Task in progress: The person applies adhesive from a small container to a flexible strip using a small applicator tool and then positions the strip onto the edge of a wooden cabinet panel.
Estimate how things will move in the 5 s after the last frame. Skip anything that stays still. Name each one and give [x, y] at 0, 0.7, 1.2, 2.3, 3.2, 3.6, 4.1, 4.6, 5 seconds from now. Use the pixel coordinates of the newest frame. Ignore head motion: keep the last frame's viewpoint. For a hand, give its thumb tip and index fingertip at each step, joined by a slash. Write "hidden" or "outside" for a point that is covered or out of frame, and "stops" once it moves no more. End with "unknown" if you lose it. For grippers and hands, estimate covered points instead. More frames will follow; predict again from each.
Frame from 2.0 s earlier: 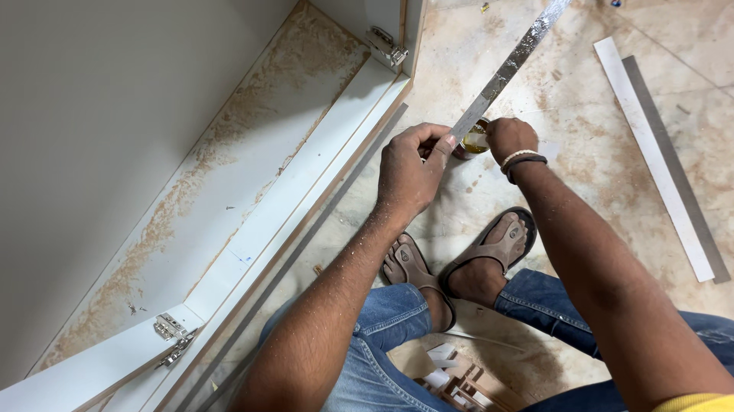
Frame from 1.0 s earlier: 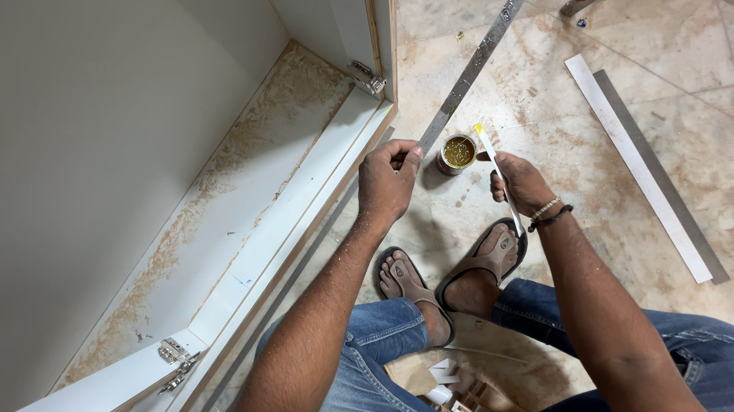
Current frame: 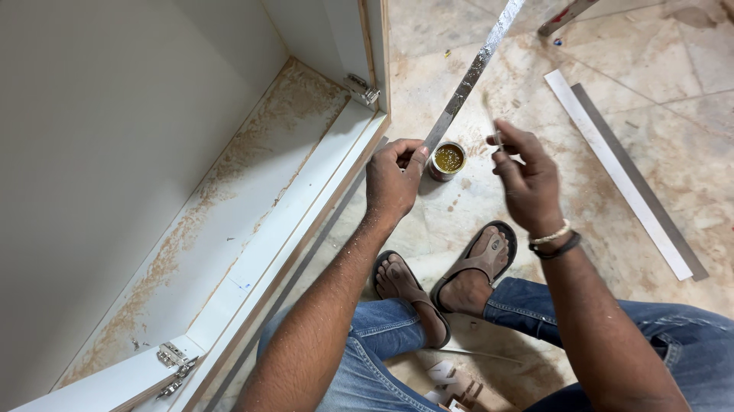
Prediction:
long grey flexible edge-banding strip: [462, 92] [496, 95] [497, 91] [573, 13] [536, 74] [567, 66] [538, 87] [567, 84] [546, 99]
short flat glue applicator strip: [497, 135] [502, 153] [487, 140] [533, 146] [503, 169] [585, 107] [514, 148] [587, 129] [536, 154]
left hand: [424, 150]/[423, 148] [442, 160]/[448, 150] [449, 160]/[457, 149] [455, 171]/[452, 163] [466, 177]/[470, 164] [478, 177]/[474, 173] [474, 186]/[481, 173] [489, 183]/[485, 178] [488, 185]/[485, 176]
right hand: [498, 154]/[500, 125] [509, 181]/[507, 157] [482, 165]/[487, 137] [522, 179]/[521, 145] [500, 200]/[506, 169] [576, 141]/[584, 104] [508, 178]/[514, 147] [575, 165]/[582, 134] [545, 186]/[540, 154]

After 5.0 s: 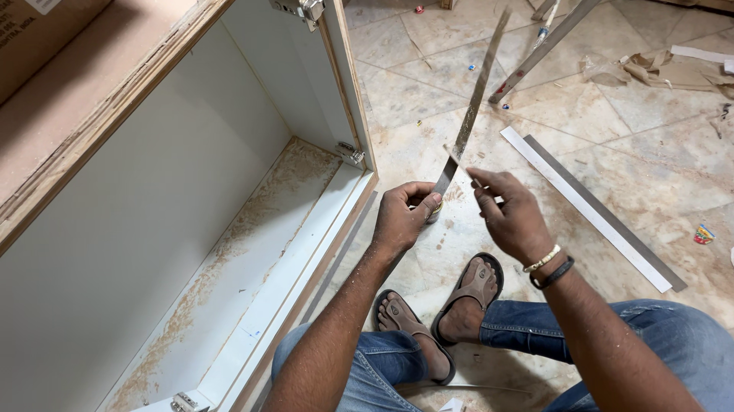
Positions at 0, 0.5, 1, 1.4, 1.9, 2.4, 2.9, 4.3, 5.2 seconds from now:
long grey flexible edge-banding strip: [464, 133] [469, 129] [483, 128] [473, 121] [462, 132] [476, 126] [464, 134] stops
short flat glue applicator strip: [468, 171] [456, 222] [464, 197] [502, 135] [466, 156] [498, 160] [466, 168] [459, 189] [460, 169]
right hand: [478, 192]/[471, 171] [452, 241]/[460, 219] [442, 205]/[465, 187] [503, 163]/[504, 148] [476, 180]/[473, 164] [501, 187]/[498, 167] [482, 191]/[474, 171] [463, 211]/[463, 187] [470, 193]/[463, 171]

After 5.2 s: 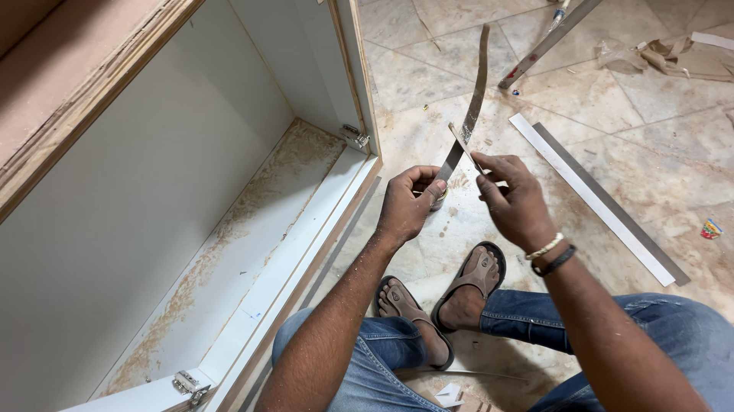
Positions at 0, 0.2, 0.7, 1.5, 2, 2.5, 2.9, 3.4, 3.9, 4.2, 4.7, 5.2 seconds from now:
long grey flexible edge-banding strip: [470, 121] [463, 121] [491, 115] [472, 122] [488, 125] [472, 140] [494, 122] [486, 123] [485, 124] [480, 120] [428, 147] [422, 139]
short flat glue applicator strip: [469, 154] [464, 173] [510, 131] [488, 199] [508, 155] [470, 201] [516, 140] [479, 152] [464, 161] [465, 202] [459, 191] [446, 189]
left hand: [443, 183]/[443, 177] [435, 190]/[442, 173] [446, 188]/[446, 181] [446, 191]/[445, 182] [457, 195]/[456, 184] [444, 198]/[449, 178] [453, 194]/[451, 185] [450, 196]/[449, 188] [448, 194]/[447, 184] [440, 185]/[442, 178] [409, 182]/[415, 166] [403, 177]/[407, 161]
right hand: [478, 180]/[472, 157] [467, 197]/[467, 175] [513, 154]/[508, 132] [492, 223]/[490, 202] [512, 174]/[502, 151] [477, 223]/[477, 199] [521, 167]/[515, 145] [484, 183]/[480, 159] [477, 188]/[475, 165] [472, 221]/[474, 200] [464, 192]/[457, 195] [454, 196]/[447, 192]

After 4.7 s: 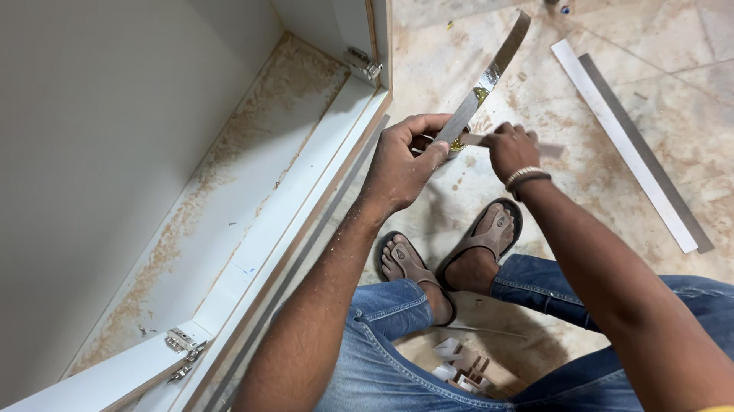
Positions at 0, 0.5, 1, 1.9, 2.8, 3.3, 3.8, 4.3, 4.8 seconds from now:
long grey flexible edge-banding strip: [476, 96] [468, 82] [479, 67] [503, 56] [524, 69] [527, 103] [547, 97] [536, 115] [535, 112]
short flat glue applicator strip: [487, 142] [470, 136] [485, 150] [520, 104] [513, 110] [541, 151] [537, 140] [555, 157] [531, 146]
left hand: [444, 146]/[452, 122] [435, 136]/[441, 113] [439, 129]/[446, 110] [455, 135]/[456, 118] [477, 148]/[474, 136] [479, 165]/[481, 146] [496, 174]/[491, 155] [491, 181]/[485, 161] [498, 180]/[493, 160]
right hand: [494, 144]/[484, 146] [479, 145]/[471, 140] [488, 137]/[471, 140] [524, 143]/[537, 107] [527, 146]/[525, 118] [534, 184]/[542, 156] [546, 175]/[547, 144] [551, 192]/[555, 167] [537, 183]/[535, 154]

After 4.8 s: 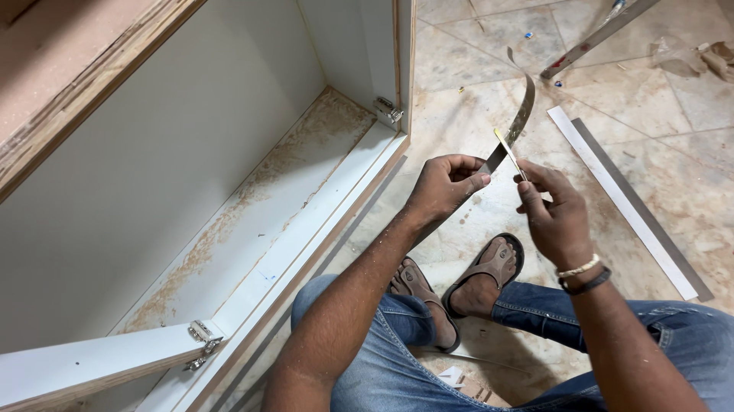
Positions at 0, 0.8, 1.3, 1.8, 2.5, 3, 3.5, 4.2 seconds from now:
long grey flexible edge-banding strip: [514, 132] [514, 134] [503, 137] [531, 138] [516, 149] [526, 135] [514, 129] [514, 130]
short flat glue applicator strip: [513, 158] [536, 151] [504, 193] [547, 155] [536, 188] [513, 183] [502, 199] [504, 165]
right hand: [518, 185]/[516, 165] [541, 167]/[535, 153] [507, 214]/[511, 195] [553, 174]/[547, 159] [543, 195]/[542, 180] [523, 185]/[516, 171] [501, 221]/[510, 209] [521, 188]/[518, 172]

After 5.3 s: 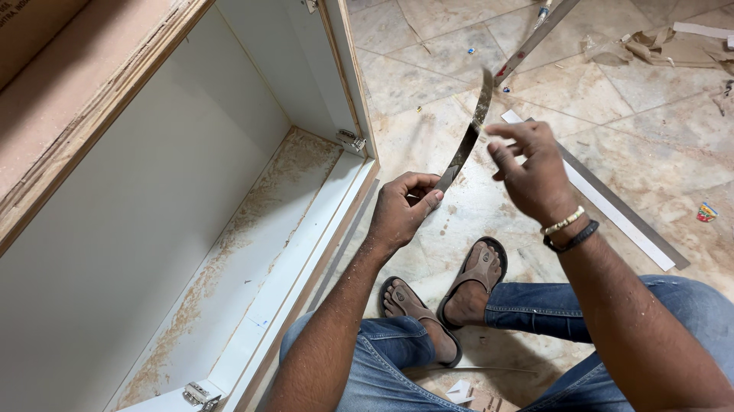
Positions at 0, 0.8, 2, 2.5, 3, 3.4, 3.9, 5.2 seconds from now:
long grey flexible edge-banding strip: [470, 137] [463, 160] [346, 230] outside outside [337, 304] [371, 232] [379, 212]
short flat glue applicator strip: [491, 138] [481, 216] [464, 136] [441, 179] [421, 217] [399, 233] [397, 244] [456, 192]
left hand: [441, 196]/[439, 185] [445, 189]/[443, 176] [226, 406]/[225, 408] outside outside outside [360, 259]/[361, 257] [370, 238]/[371, 230]
right hand: [488, 152]/[484, 141] [460, 216]/[458, 205] [438, 124]/[443, 117] unknown

